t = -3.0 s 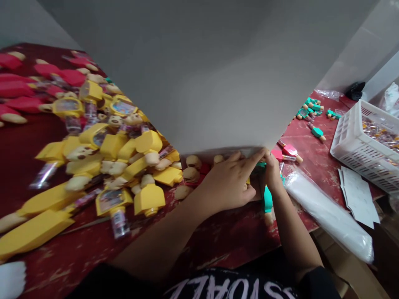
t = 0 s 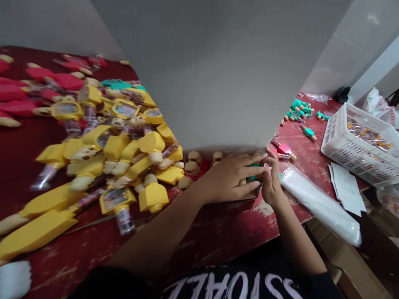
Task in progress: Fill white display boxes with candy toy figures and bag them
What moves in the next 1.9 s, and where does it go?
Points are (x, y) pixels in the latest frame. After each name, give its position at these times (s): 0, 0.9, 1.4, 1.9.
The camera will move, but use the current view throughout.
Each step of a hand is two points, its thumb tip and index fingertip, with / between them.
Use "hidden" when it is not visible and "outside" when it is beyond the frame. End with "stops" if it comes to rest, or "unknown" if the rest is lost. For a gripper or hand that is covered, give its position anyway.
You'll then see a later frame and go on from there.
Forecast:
green candy toy figure: (280, 177) (280, 177) (272, 178) (274, 197)
left hand: (257, 183)/(269, 172) (249, 173)/(263, 166) (252, 176)/(261, 166) unknown
right hand: (267, 170)/(259, 160) (261, 161)/(257, 157) (273, 187)/(264, 182) (282, 193)/(294, 192)

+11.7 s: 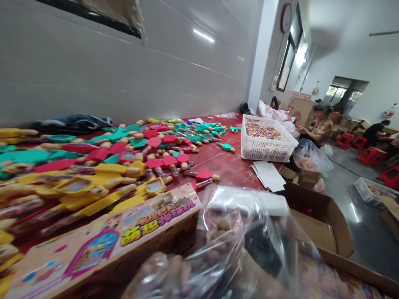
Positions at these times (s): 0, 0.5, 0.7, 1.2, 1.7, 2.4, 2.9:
clear plastic bag: hidden (172, 282) outside (197, 255) (264, 181) (145, 175) (132, 223)

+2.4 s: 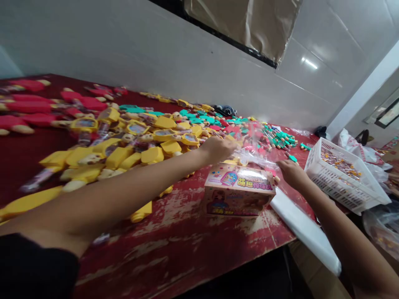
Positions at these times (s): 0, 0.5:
clear plastic bag: (254, 154) (240, 177)
left hand: (231, 150)/(229, 151) (199, 181)/(198, 187)
right hand: (282, 167)/(274, 166) (279, 202)/(271, 199)

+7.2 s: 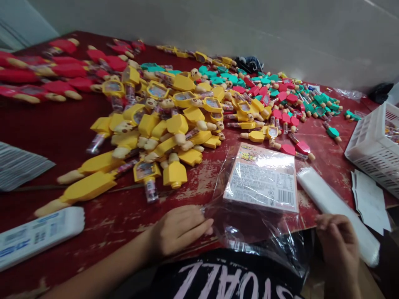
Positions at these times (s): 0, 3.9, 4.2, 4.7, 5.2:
thin clear adhesive backing strip: hidden (323, 280) (330, 281) (386, 289) hidden
left hand: (208, 226)/(215, 224) outside/(310, 292) (302, 284)/(301, 280) unknown
right hand: (328, 224)/(329, 224) (267, 261)/(266, 264) (277, 274)/(269, 237) (361, 247)/(353, 261) (296, 256)/(294, 233)

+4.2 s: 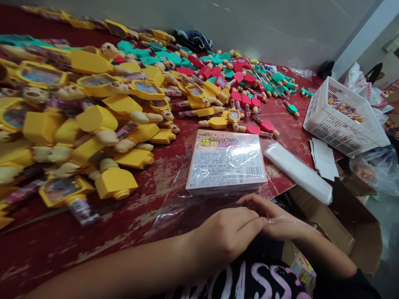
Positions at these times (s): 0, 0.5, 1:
clear plastic bag: (219, 191) (222, 185) (224, 181)
thin clear adhesive backing strip: (288, 221) (332, 213) hidden
right hand: (246, 233)/(237, 208) (315, 193)/(312, 205) (264, 215)/(262, 198)

